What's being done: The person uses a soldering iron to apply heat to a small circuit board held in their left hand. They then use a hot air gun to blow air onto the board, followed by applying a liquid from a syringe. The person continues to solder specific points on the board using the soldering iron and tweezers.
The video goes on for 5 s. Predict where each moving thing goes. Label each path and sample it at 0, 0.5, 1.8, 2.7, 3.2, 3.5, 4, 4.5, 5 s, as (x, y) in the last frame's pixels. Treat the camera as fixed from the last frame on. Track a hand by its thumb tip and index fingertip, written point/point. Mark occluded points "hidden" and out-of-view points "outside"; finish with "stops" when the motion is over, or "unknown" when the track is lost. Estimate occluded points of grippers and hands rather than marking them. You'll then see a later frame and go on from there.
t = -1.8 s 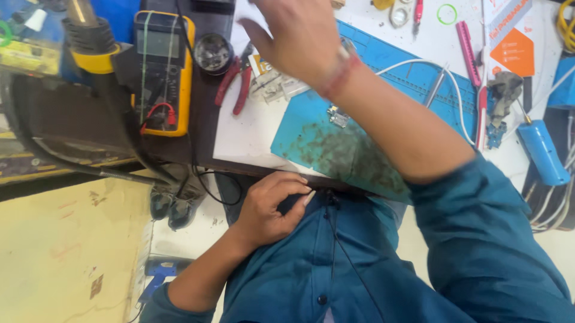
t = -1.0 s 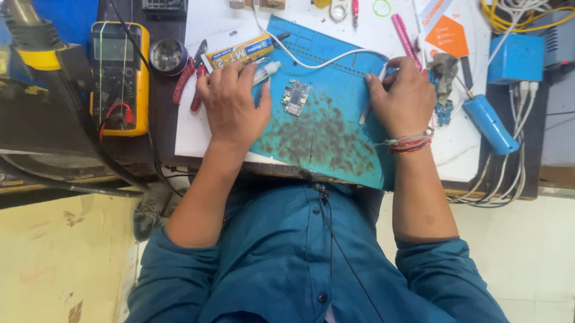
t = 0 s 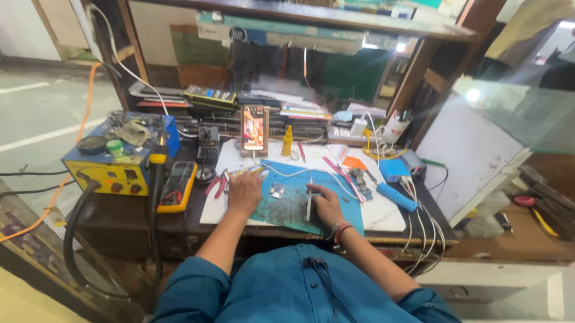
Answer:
metal tweezers: (309, 203) (338, 169) (330, 171) (332, 177) (329, 187) (327, 189) (324, 189) stops
clear plastic syringe: (263, 174) (277, 167) (282, 189) (273, 189) (261, 189) stops
left hand: (263, 172)/(262, 163) (285, 173)/(277, 162) (284, 192)/(282, 178) (275, 191)/(271, 178) (293, 207)/(286, 192) (295, 207)/(286, 195) stops
right hand: (312, 190)/(306, 182) (324, 166)/(324, 160) (324, 181)/(321, 178) (327, 187)/(325, 183) (320, 200)/(321, 194) (318, 202)/(318, 198) (314, 203)/(315, 198) stops

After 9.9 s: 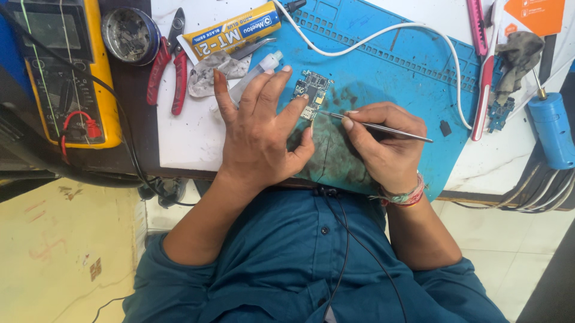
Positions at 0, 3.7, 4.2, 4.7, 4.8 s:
metal tweezers: (378, 127) (446, 18) stops
dark grey soldering iron: hidden hidden hidden outside (439, 0)
left hand: (310, 130)/(303, 101) outside outside outside outside

